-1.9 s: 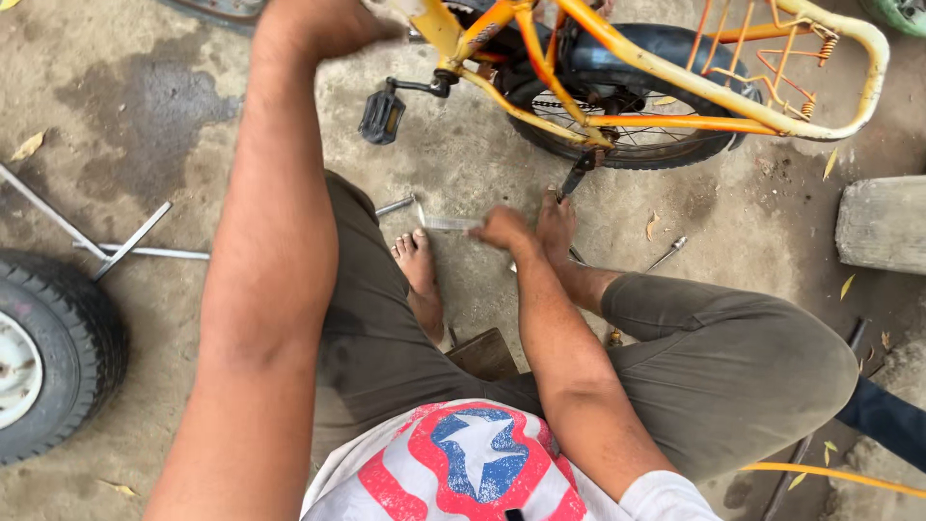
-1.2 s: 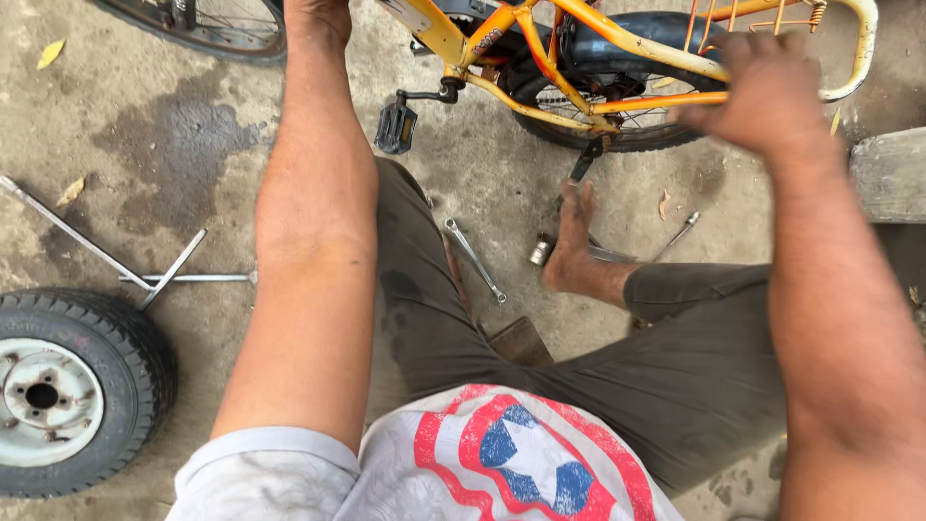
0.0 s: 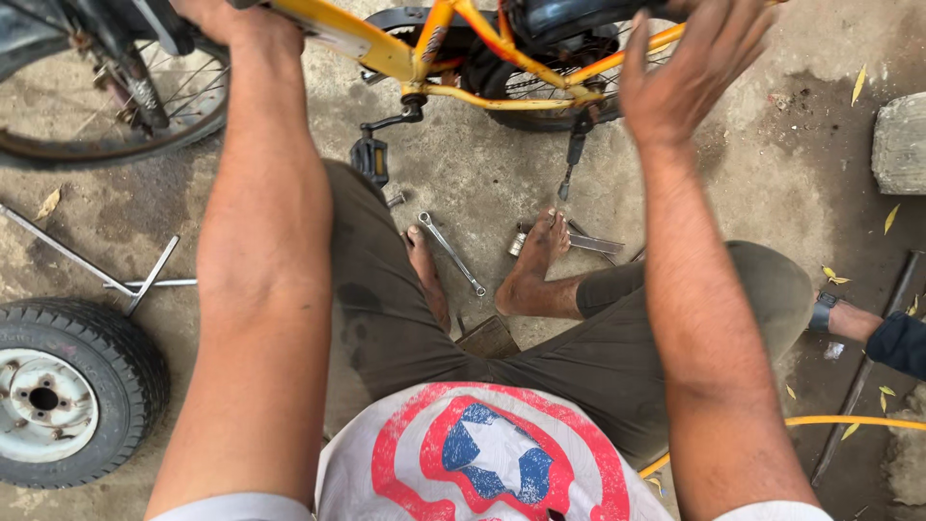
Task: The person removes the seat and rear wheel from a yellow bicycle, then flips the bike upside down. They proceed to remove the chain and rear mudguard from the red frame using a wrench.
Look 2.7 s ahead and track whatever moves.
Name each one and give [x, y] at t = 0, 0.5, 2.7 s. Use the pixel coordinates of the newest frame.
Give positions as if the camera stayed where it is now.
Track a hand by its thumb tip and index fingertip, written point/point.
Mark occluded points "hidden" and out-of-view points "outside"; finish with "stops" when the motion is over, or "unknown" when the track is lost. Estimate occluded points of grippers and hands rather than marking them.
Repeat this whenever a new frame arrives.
small yellow and red bicycle: [456, 51] [426, 43] hidden
right hand: [648, 25]/[683, 10] [546, 123]/[576, 101] [727, 81]/[722, 57]

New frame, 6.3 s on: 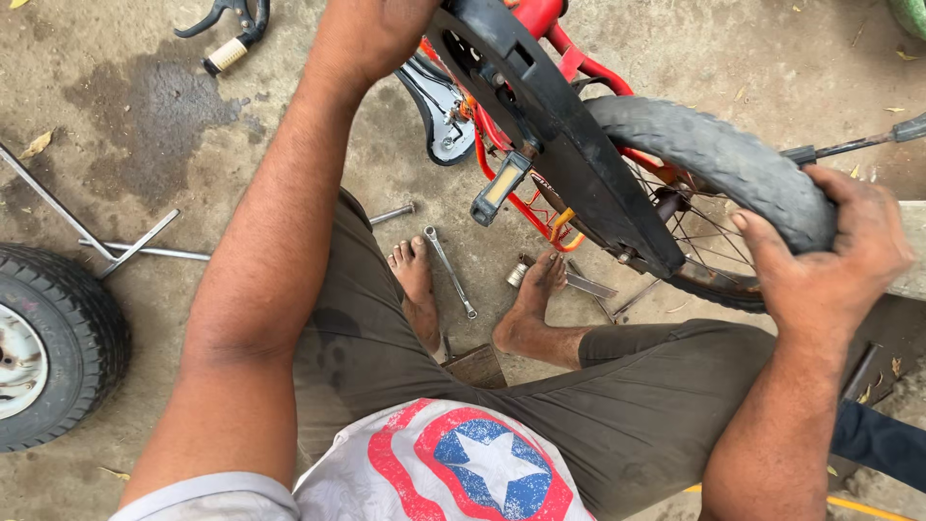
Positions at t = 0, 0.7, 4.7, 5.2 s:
small yellow and red bicycle: [543, 87] [516, 72] hidden hidden
right hand: [743, 224]/[808, 196] [566, 77]/[587, 64] [663, 303]/[673, 288] [586, 341]/[595, 320]

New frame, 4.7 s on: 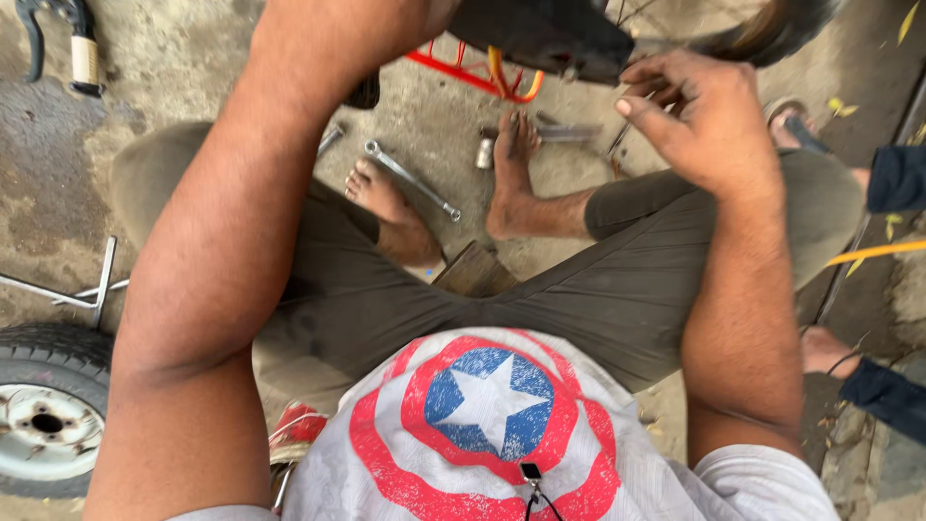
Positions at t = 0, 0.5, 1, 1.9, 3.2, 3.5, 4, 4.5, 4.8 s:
silver offset ring wrench: [414, 181] [414, 181] [400, 182] [634, 126] hidden [590, 91] [652, 114] [649, 137] [617, 127]
right hand: [628, 105]/[636, 81] [565, 189]/[569, 161] [410, 192]/[408, 183] [606, 128]/[628, 121] outside/[802, 253] [635, 117]/[671, 53] [701, 90]/[642, 109] [737, 111]/[674, 130] [629, 109]/[598, 116]

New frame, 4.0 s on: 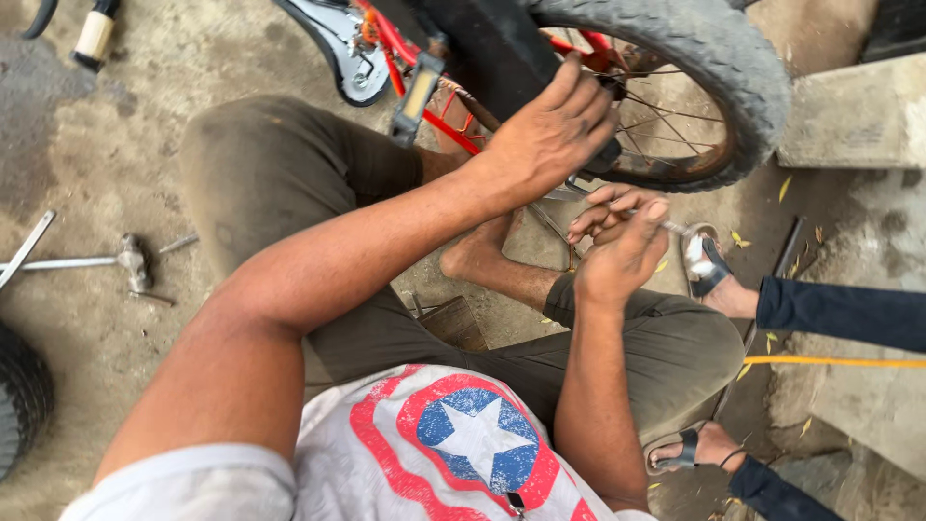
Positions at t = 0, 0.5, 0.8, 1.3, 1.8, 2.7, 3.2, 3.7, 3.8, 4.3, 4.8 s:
silver offset ring wrench: [637, 213] [615, 230] [611, 216] [650, 224] [618, 226] [641, 224] [558, 205] [566, 197] [559, 195] [562, 193] [551, 191]
left hand: [582, 136]/[607, 98] [573, 142]/[597, 106] [570, 137]/[603, 100] [571, 143]/[596, 107] [571, 137]/[605, 104] [565, 175]/[577, 148] [554, 156]/[551, 176] [517, 151]/[544, 174] [523, 156]/[542, 169] [513, 152]/[536, 176] [514, 159]/[535, 176]
right hand: [656, 205]/[610, 208] [671, 226]/[625, 230] [604, 206]/[577, 206] [653, 207]/[622, 205] [650, 212]/[620, 224] [606, 203]/[585, 220] [530, 195]/[514, 197] [518, 186]/[504, 182] [508, 185]/[500, 187] [526, 190]/[519, 180] [517, 192]/[529, 186]

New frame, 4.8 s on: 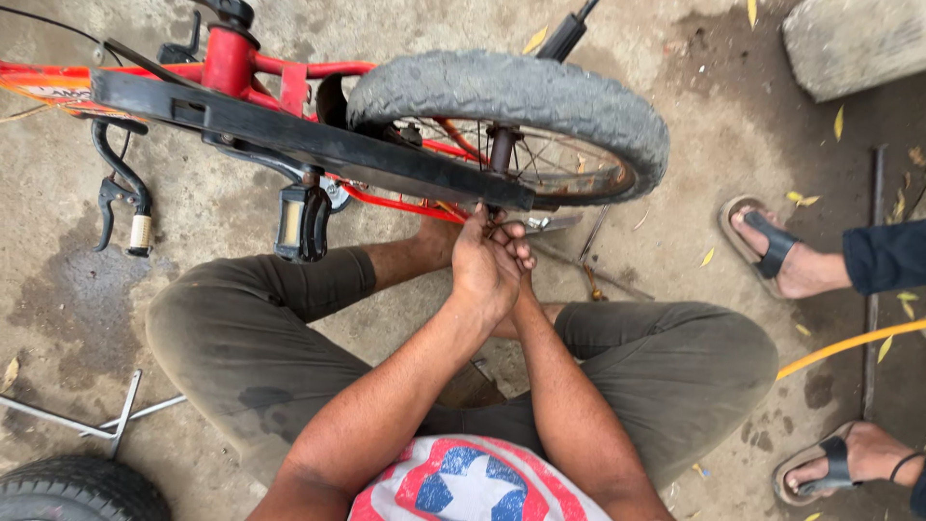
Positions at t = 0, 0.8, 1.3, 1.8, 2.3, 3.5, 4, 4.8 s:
right hand: [514, 233]/[523, 224] [512, 237]/[512, 230] [515, 237]/[522, 231] [522, 231]/[511, 225] [491, 250]/[511, 234] [488, 237]/[484, 230] [487, 236]/[485, 236] [481, 241]/[485, 228]

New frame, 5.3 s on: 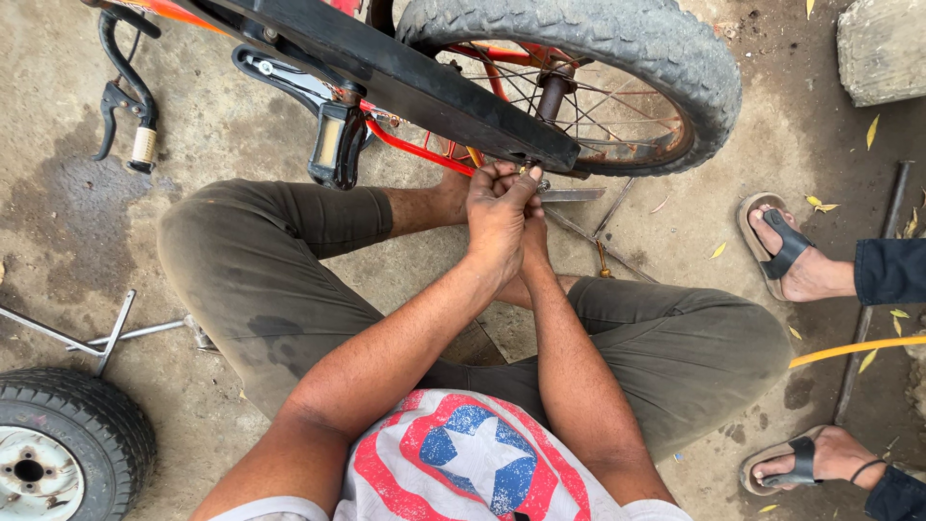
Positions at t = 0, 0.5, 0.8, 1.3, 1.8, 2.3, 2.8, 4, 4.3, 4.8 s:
small yellow and red bicycle: [330, 36] [330, 36] [330, 36] [330, 36] [330, 36] [330, 36] [330, 36] [284, 24] [290, 21] [294, 28]
silver offset ring wrench: hidden [542, 183] [541, 185] [531, 191] [527, 197] [531, 204] [467, 246] stops
left hand: [529, 166]/[513, 164] [522, 163]/[524, 164] [530, 160]/[523, 156] [502, 161]/[513, 162] [487, 150]/[514, 158] [499, 141]/[515, 170] [356, 145]/[398, 140] [292, 66]/outside [241, 15]/outside [241, 31]/outside
right hand: [506, 202]/[511, 199] [501, 202]/[507, 202] [498, 198]/[502, 197] [495, 202]/[509, 195] [494, 199]/[506, 183] [491, 208]/[485, 203] [611, 159]/[595, 163] [559, 173]/[581, 146] [559, 175]/[577, 152] [563, 176]/[594, 160]

